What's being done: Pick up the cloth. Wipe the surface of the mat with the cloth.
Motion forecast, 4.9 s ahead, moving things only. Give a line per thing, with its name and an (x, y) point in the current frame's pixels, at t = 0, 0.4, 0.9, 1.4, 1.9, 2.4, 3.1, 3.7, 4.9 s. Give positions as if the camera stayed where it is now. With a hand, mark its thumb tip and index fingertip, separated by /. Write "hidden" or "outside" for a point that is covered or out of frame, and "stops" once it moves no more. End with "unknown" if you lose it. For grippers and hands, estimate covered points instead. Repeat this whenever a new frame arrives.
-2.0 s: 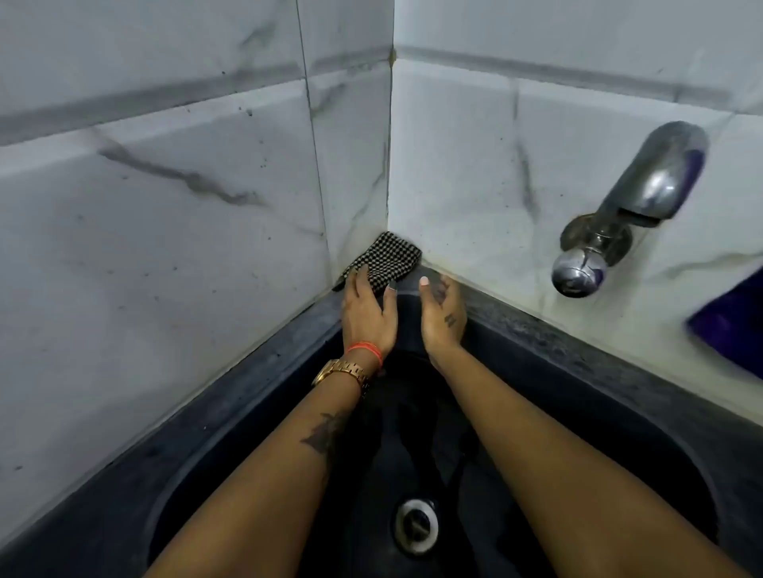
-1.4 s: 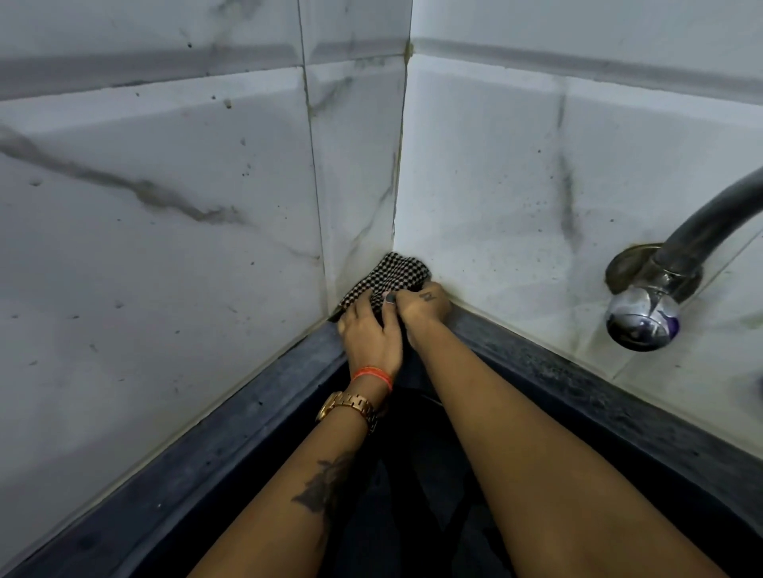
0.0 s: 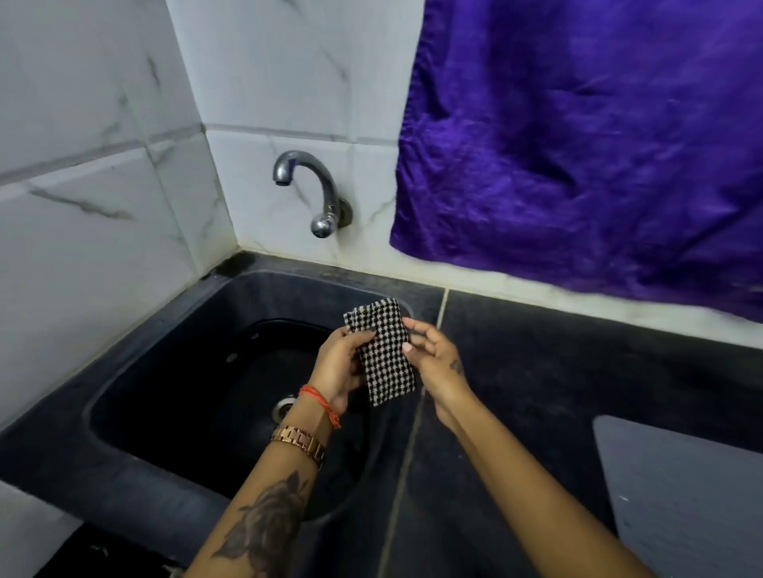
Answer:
black and white checkered cloth: (381, 350) (552, 443) (756, 543) outside outside outside outside outside outside
left hand: (375, 334)/(377, 328) (543, 440)/(535, 418) (634, 465)/(632, 458) (628, 505)/(581, 428) (632, 507)/(569, 437) (621, 495)/(567, 441) (612, 496)/(564, 447) (614, 495)/(567, 443) (614, 494)/(571, 442)
right hand: (402, 347)/(398, 321) (504, 464)/(530, 398) (705, 515)/(699, 500) outside outside outside outside outside outside

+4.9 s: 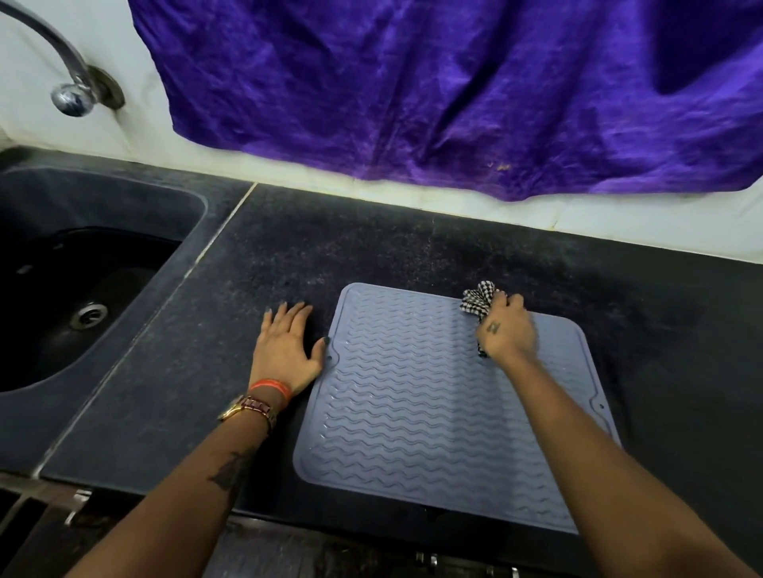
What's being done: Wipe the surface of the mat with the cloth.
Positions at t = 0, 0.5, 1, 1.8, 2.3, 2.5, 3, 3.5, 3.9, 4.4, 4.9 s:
black and white checkered cloth: (479, 304) (422, 302) (388, 301) (351, 303) (343, 325) (342, 336) (337, 357) (355, 334) (349, 306) (351, 334) (338, 375)
left hand: (324, 337)/(309, 304) (323, 337)/(310, 303) (323, 336)/(311, 303) (324, 335)/(310, 299) (312, 333)/(307, 302) (308, 333)/(305, 302) (309, 329)/(308, 303) (310, 329)/(309, 301) (312, 326)/(311, 300) (313, 327)/(310, 300) (321, 332)/(309, 301)
right hand: (488, 316)/(499, 298) (431, 306)/(437, 285) (399, 295)/(387, 273) (377, 305)/(347, 282) (369, 327)/(335, 308) (364, 348)/(333, 322) (360, 369)/(330, 345) (360, 330)/(347, 306) (359, 304)/(362, 282) (362, 321)/(364, 296) (341, 374)/(354, 342)

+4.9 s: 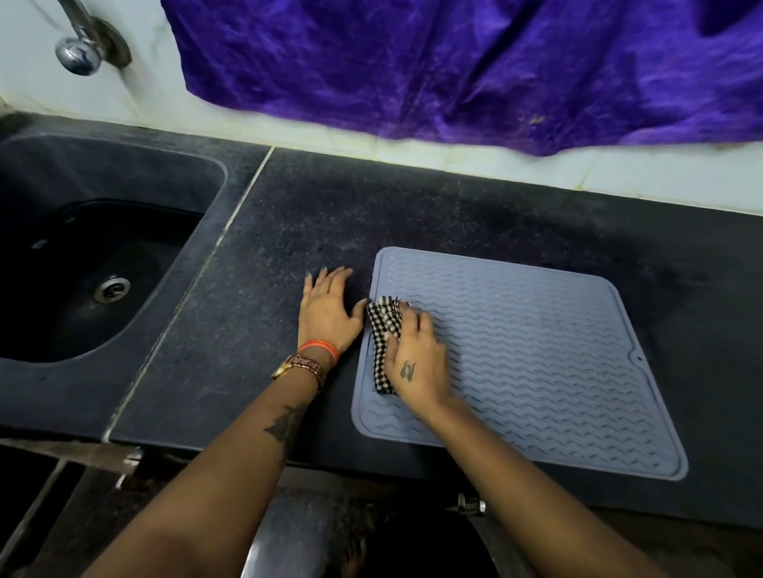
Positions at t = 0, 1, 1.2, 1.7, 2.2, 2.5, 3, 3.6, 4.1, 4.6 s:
black and white checkered cloth: (385, 336) (374, 378) (404, 377) (375, 364) (372, 372) (415, 379) (388, 361) (390, 361) (476, 359) (369, 388)
right hand: (389, 335)/(399, 303) (371, 365)/(390, 336) (400, 356)/(409, 327) (371, 351)/(394, 326) (374, 358)/(389, 334) (411, 361)/(426, 336) (393, 356)/(405, 325) (398, 359)/(408, 324) (471, 349)/(468, 334) (369, 362)/(385, 326)

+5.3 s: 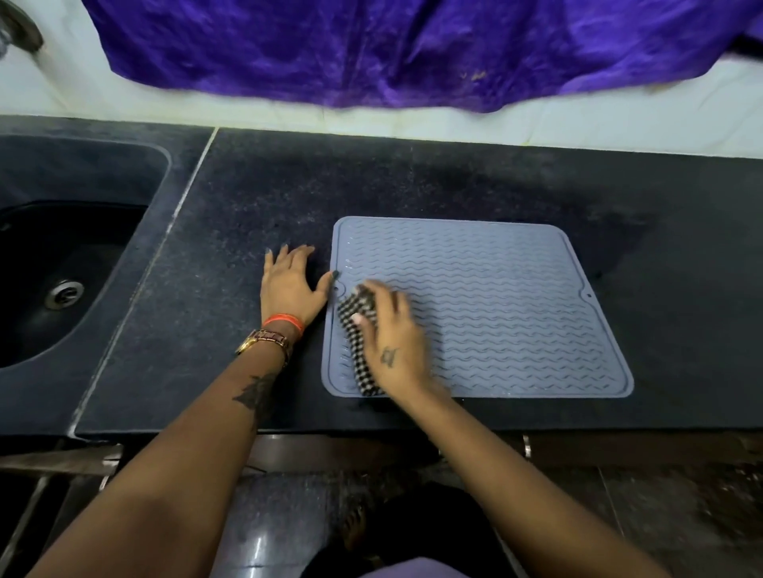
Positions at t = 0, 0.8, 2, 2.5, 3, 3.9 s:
black and white checkered cloth: (360, 335) (400, 353) (488, 351) (456, 392) (542, 393) (569, 345)
left hand: (330, 270)/(309, 248) (330, 272)/(311, 252) (385, 279)/(367, 255) (383, 279)/(365, 256) (384, 281)/(364, 257) (388, 283)/(371, 257)
right hand: (363, 310)/(367, 279) (409, 337)/(405, 304) (498, 370)/(486, 323) (492, 398)/(452, 365) (572, 392)/(533, 371) (592, 365)/(579, 325)

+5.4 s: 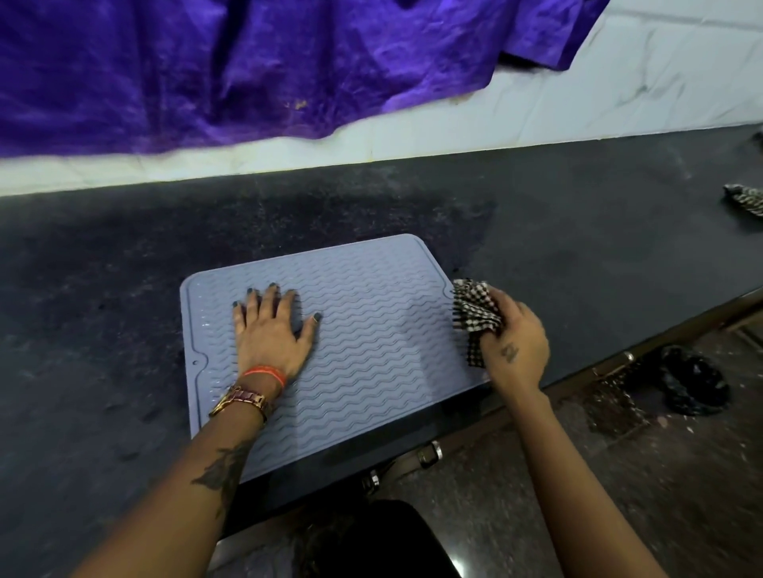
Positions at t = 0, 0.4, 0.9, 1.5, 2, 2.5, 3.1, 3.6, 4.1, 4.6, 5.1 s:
black and white checkered cloth: (477, 315) (464, 326) (467, 323) (470, 300) (465, 297) (435, 305) (439, 309) (418, 278) (402, 257) (402, 234) (393, 240)
left hand: (313, 311)/(289, 288) (314, 314)/(289, 290) (315, 314)/(290, 290) (314, 314)/(290, 290) (314, 314)/(288, 290) (314, 313)/(290, 289) (313, 314)/(289, 288) (316, 312)/(289, 286) (315, 312)/(285, 288) (300, 312)/(279, 294) (241, 335)/(225, 323)
right hand: (491, 334)/(490, 287) (475, 343)/(478, 306) (466, 314)/(494, 289) (473, 309)/(474, 282) (466, 308)/(468, 282) (432, 310)/(436, 287) (437, 318)/(439, 294) (420, 289)/(419, 266) (404, 264)/(404, 244) (401, 240)/(406, 225) (391, 249)/(400, 231)

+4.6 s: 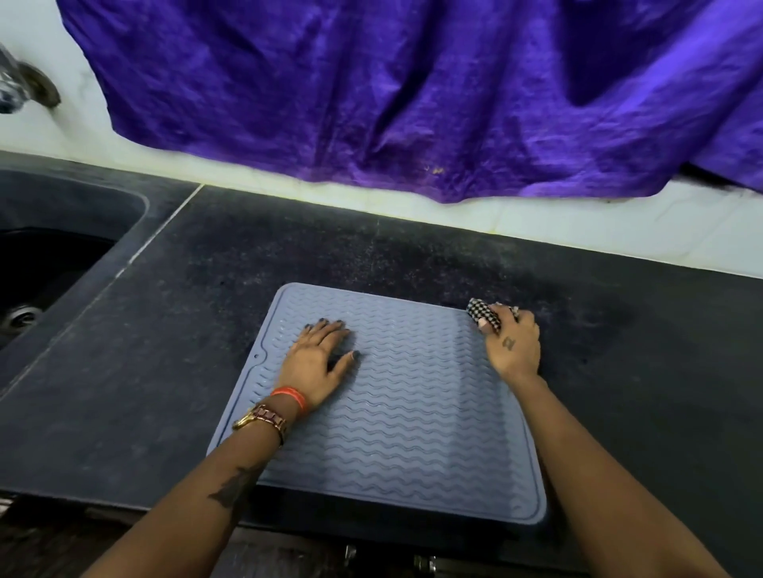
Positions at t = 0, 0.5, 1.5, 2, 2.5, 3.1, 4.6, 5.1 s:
black and white checkered cloth: (488, 315) (476, 318) (456, 320) (418, 315) (367, 305) (287, 294) (450, 342) (499, 374)
left hand: (354, 351)/(347, 327) (297, 350)/(293, 333) (297, 346)/(294, 325) (297, 344)/(294, 328) (298, 342)/(294, 320) (283, 329)/(273, 302) (295, 340)/(284, 318) (293, 340)/(287, 321)
right hand: (484, 320)/(497, 307) (469, 326)/(488, 311) (445, 327)/(470, 311) (405, 316)/(427, 299) (356, 314)/(368, 290) (283, 307)/(279, 282) (441, 351)/(448, 330) (489, 380)/(506, 363)

